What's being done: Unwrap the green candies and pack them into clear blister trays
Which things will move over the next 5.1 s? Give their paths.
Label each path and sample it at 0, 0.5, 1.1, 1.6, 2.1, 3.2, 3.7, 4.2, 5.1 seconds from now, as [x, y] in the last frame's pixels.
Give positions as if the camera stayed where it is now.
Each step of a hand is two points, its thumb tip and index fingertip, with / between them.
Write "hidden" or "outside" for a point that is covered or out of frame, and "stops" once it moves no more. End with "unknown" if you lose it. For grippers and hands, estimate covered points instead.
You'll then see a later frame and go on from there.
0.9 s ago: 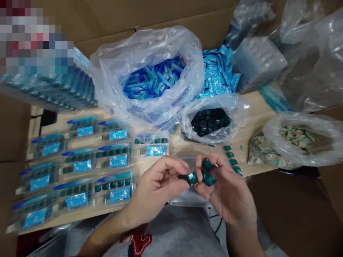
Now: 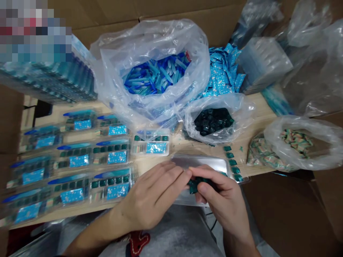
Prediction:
clear blister tray: [199, 171] [199, 171] [199, 171] [199, 171] [199, 171] [199, 171] [199, 171] [243, 205] [232, 158]
handful of green candies: [199, 185] [195, 193] [207, 182] [185, 175] [195, 180] [171, 174] hidden hidden hidden
left hand: [182, 187]/[192, 175] [176, 189]/[186, 185] [180, 174]/[187, 167] [159, 160]/[166, 158] [180, 184]/[186, 179] [183, 201]/[181, 203] [176, 197]/[179, 206] [181, 237]/[200, 235] [182, 190]/[192, 186]
right hand: [195, 184]/[192, 171] [186, 196]/[185, 182] [203, 188]/[198, 180] [188, 182]/[183, 176] [192, 190]/[190, 154] [174, 180]/[173, 178] unknown

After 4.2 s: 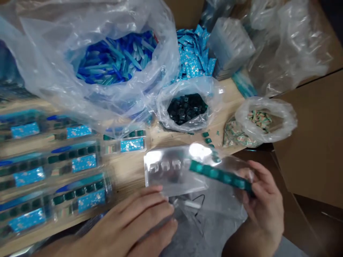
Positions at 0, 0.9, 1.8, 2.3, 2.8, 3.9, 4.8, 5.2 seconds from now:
clear blister tray: [220, 182] [207, 142] stops
green candy: hidden [239, 168] [206, 162] [202, 164] [200, 162] [199, 160] stops
handful of green candies: hidden hidden hidden hidden hidden [181, 136] [130, 159] [151, 169]
left hand: [158, 230]/[177, 222] [158, 183]/[169, 175] [169, 137]/[175, 134] [185, 120]/[195, 108] [187, 114]/[193, 108] [189, 142]/[196, 131] [142, 154]/[148, 143] [158, 165]/[162, 158]
right hand: [248, 175]/[247, 162] [233, 168]/[240, 155] [206, 168]/[197, 159] [202, 169]/[194, 161] [204, 168]/[196, 161] [196, 141]/[192, 126] [200, 170]/[190, 164] [188, 171]/[182, 164]

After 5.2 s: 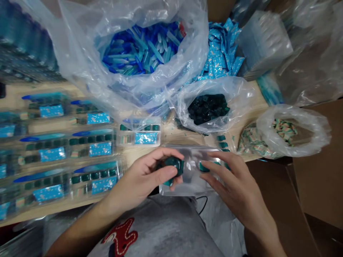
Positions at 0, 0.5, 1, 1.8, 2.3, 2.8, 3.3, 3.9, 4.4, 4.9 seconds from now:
handful of green candies: [171, 168] [176, 172] [169, 177] [155, 184] [155, 172] [179, 180] [167, 173] [154, 166] [142, 153] [165, 173]
left hand: [179, 166]/[182, 159] [183, 176]/[186, 165] [185, 198]/[196, 201] [170, 187]/[177, 177] [164, 171]/[168, 164] [177, 181]/[184, 176] [177, 178]/[190, 179] [156, 158]/[163, 151] [147, 152]/[151, 143] [167, 177]/[166, 163]
right hand: [204, 175]/[200, 167] [195, 184]/[195, 172] [203, 192]/[215, 175] unknown

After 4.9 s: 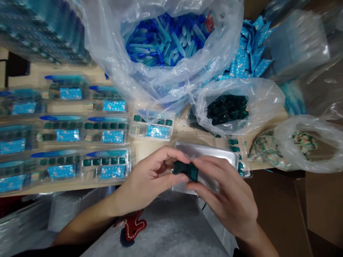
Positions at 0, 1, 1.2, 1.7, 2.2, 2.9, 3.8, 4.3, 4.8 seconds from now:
clear blister tray: [205, 164] [205, 164] [205, 164] [205, 164] [205, 164] [205, 164] [223, 187] [265, 171] [248, 157]
green candy: [230, 170] [230, 170] [230, 170] [230, 170] [230, 170] [230, 170] [245, 181] hidden hidden
handful of green candies: [185, 171] [157, 145] [161, 146] [188, 176] hidden hidden hidden hidden hidden
green candy: hidden hidden hidden hidden [229, 190] [300, 192] [272, 207] [273, 198] [274, 193]
left hand: [185, 175]/[188, 161] [158, 149]/[163, 137] [158, 149]/[169, 137] [180, 173]/[187, 174] [194, 187]/[204, 190] [192, 191]/[193, 201] [197, 235]/[206, 232] [212, 204]/[218, 201] [196, 179]/[203, 175]
right hand: [191, 184]/[190, 162] [186, 173]/[172, 168] [180, 168]/[173, 169] [189, 182]/[181, 165] [227, 183]/[216, 172] [302, 188]/[302, 180] [271, 183]/[246, 166] [271, 189]/[277, 182] [262, 185]/[273, 172]

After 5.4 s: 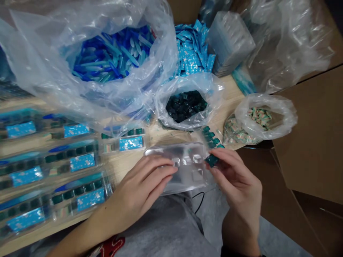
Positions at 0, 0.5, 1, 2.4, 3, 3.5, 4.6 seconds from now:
green candy: [212, 160] [198, 159] [196, 159] [201, 159] stops
handful of green candies: hidden hidden hidden [185, 105] [192, 104] [181, 151] [186, 169]
left hand: [166, 175]/[176, 171] [165, 170]/[175, 166] [165, 169]/[174, 164] [177, 110]/[181, 99] [181, 102]/[184, 93] [163, 160]/[174, 147] [155, 173]/[156, 172]
right hand: [210, 167]/[212, 152] [206, 165]/[196, 159] [202, 165]/[193, 165] [188, 98]/[184, 97] [196, 92]/[191, 96] [184, 152]/[180, 143] [174, 171]/[178, 172]

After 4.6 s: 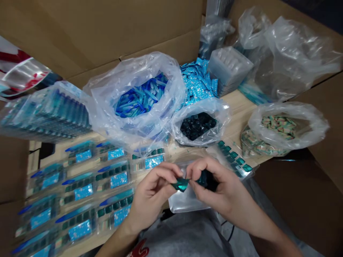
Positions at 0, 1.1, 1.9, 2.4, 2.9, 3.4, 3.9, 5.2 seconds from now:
handful of green candies: [199, 181] [228, 180] [213, 187] [210, 188] [218, 188] [209, 186] [247, 173] [204, 185]
left hand: [175, 185]/[176, 184] [207, 185]/[215, 170] [197, 188]/[209, 176] [187, 185]/[200, 181] [203, 205]/[209, 185] [194, 183]/[194, 181] [187, 180]/[193, 172] [192, 186]/[200, 178]
right hand: [190, 184]/[193, 185] [222, 182]/[224, 172] [206, 190]/[200, 172] [209, 190]/[203, 182] [210, 180]/[211, 188] [212, 183]/[210, 191] [239, 173]/[241, 158] [203, 194]/[205, 158]

